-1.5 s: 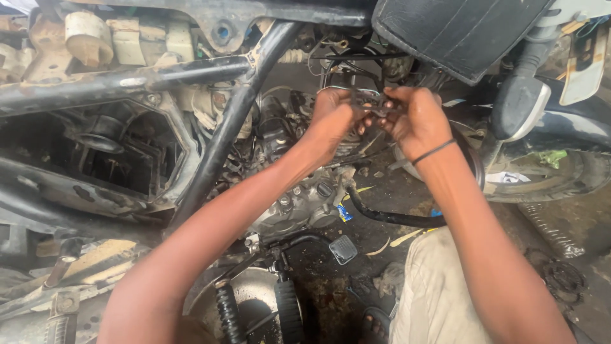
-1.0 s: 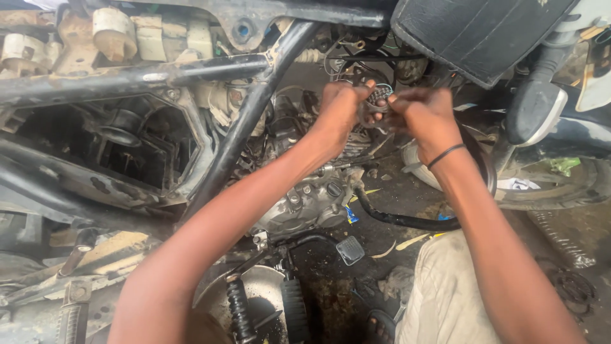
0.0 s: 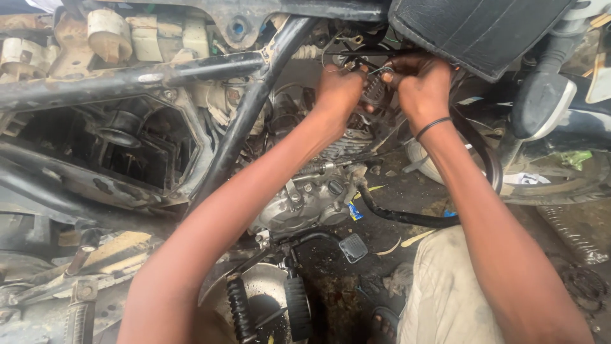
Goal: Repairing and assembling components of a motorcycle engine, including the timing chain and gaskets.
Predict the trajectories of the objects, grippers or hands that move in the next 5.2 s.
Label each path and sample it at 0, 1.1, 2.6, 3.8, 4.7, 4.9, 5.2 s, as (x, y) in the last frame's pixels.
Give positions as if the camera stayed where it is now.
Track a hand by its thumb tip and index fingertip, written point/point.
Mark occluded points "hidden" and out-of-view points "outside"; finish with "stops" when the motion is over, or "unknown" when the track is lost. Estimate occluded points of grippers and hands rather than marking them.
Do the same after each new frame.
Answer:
metal timing chain: (375, 89) (373, 96) (382, 92) (393, 98) (390, 96) (386, 96) (383, 102)
thin bent wire: (378, 71) (381, 72) (381, 78) (397, 81) (394, 79) (390, 81) (390, 77)
dark cylinder head gasket: (363, 86) hidden hidden (381, 109) (390, 101) (383, 93) (383, 93)
left hand: (365, 67)/(358, 74) (349, 82)/(338, 79) (354, 91)/(348, 80) (369, 93)/(385, 99) (375, 106)/(378, 86) (378, 103)/(381, 89) (382, 96)/(382, 86)
right hand: (383, 79)/(387, 69) (386, 78)/(389, 70) (394, 82)/(397, 73) (398, 86)/(399, 78) (418, 96)/(408, 92) (411, 98)/(404, 91) (413, 91)/(412, 81)

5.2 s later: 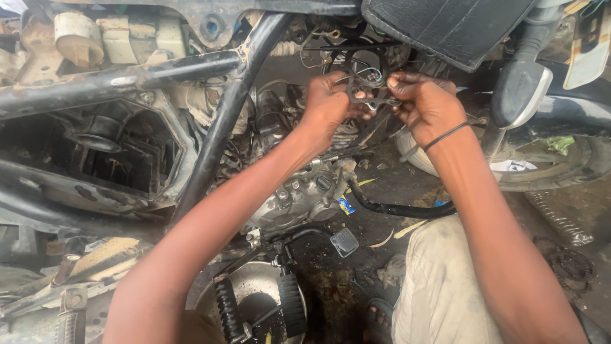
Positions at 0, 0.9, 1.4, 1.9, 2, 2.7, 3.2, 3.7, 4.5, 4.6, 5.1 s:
metal timing chain: (368, 98) (370, 88) (369, 90) (371, 87) (372, 86) (366, 96) stops
thin bent wire: (372, 73) (349, 81) (350, 85) (361, 62) (359, 62) (362, 85) (364, 76) (365, 85) (371, 86) (368, 87) (365, 85)
dark cylinder head gasket: (367, 90) (362, 94) (354, 93) (360, 96) (360, 95) (336, 103) (351, 104) (347, 105) (340, 102) (339, 102) (335, 101)
left hand: (365, 93)/(366, 83) (364, 95)/(364, 84) (364, 93)/(371, 88) (358, 76)/(365, 80) (358, 74)/(360, 82) (336, 81)/(341, 86) (353, 82)/(355, 86) (351, 83)/(342, 90) (349, 85)/(339, 86) (350, 87)/(346, 92) (336, 90)/(335, 94)
right hand: (396, 86)/(395, 76) (381, 85)/(379, 77) (372, 98)/(368, 81) (380, 91)/(377, 80) (384, 88)/(379, 79) (388, 84)/(378, 72) (384, 86)/(380, 77) (384, 86)/(369, 73) (383, 90)/(377, 82) (384, 92)/(378, 84) (379, 94)/(373, 83)

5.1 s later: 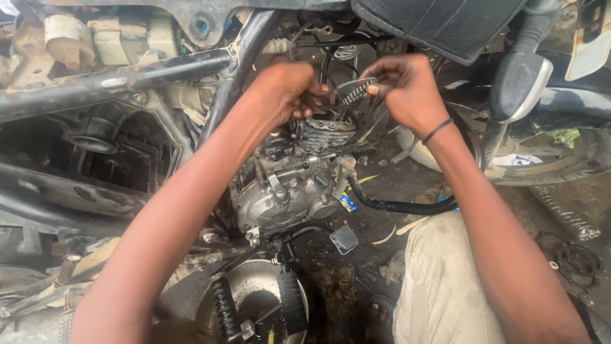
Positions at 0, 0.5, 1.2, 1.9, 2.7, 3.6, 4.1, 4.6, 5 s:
metal timing chain: (355, 94) (357, 96) (353, 97) (351, 96) (351, 97) (352, 96) (351, 102) (352, 99) (346, 104)
left hand: (325, 87)/(324, 92) (343, 84)/(349, 90) (351, 77)/(336, 71) (351, 81)/(341, 81) (349, 85)/(345, 80) (337, 89)/(335, 83) (338, 99)/(323, 79) (337, 91)/(334, 90) (331, 98)/(329, 89)

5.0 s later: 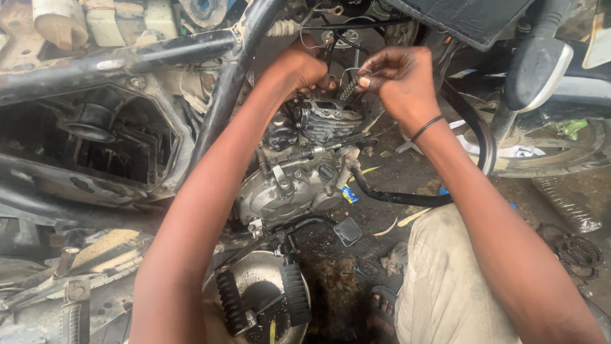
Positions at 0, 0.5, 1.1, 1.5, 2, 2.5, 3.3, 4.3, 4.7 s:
thin bent wire: (350, 69) (363, 64) (361, 65) (360, 66) (360, 68) (364, 66) stops
left hand: (334, 83)/(332, 74) (327, 90)/(315, 75) (314, 76)/(306, 76) (309, 75)/(302, 62) (315, 94)/(321, 88) (313, 96)/(319, 89) (319, 80)/(317, 64) (320, 83)/(319, 73) (324, 84)/(321, 79)
right hand: (363, 82)/(363, 74) (373, 77)/(375, 68) (372, 79)/(374, 70) (373, 79)/(375, 71) (373, 81)/(375, 71) (376, 79)/(377, 70) (378, 78)/(379, 68) (376, 77)/(378, 67) (375, 73)/(378, 63)

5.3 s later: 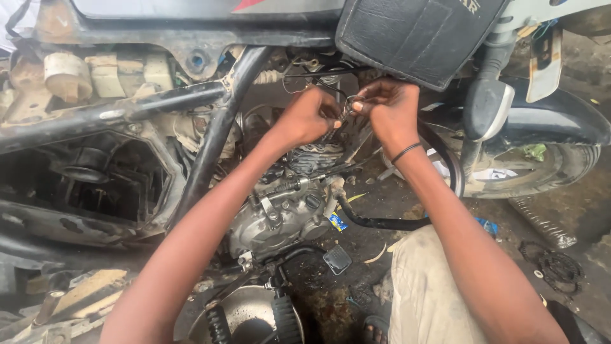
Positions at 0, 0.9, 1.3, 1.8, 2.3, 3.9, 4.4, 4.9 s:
metal timing chain: (342, 118) (346, 140) (334, 141) (315, 144) (309, 144) hidden hidden hidden
left hand: (338, 124)/(339, 113) (325, 144)/(327, 121) (305, 121)/(313, 109) (283, 116)/(278, 109) (281, 107)/(280, 106) (263, 204)/(262, 195) (187, 286)/(191, 274) unknown
right hand: (356, 105)/(360, 98) (371, 143)/(361, 138) (349, 143)/(344, 136) (327, 152)/(317, 139) (318, 154)/(311, 140) (367, 262)/(367, 254) (307, 328)/(309, 327) (311, 343)/(314, 340)

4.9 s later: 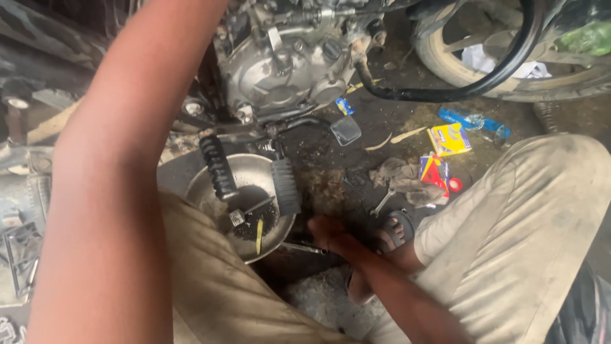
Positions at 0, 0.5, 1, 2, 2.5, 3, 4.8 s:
right hand: (314, 231)/(317, 229) (364, 160)/(363, 153) outside outside outside outside (435, 157)/(432, 154)

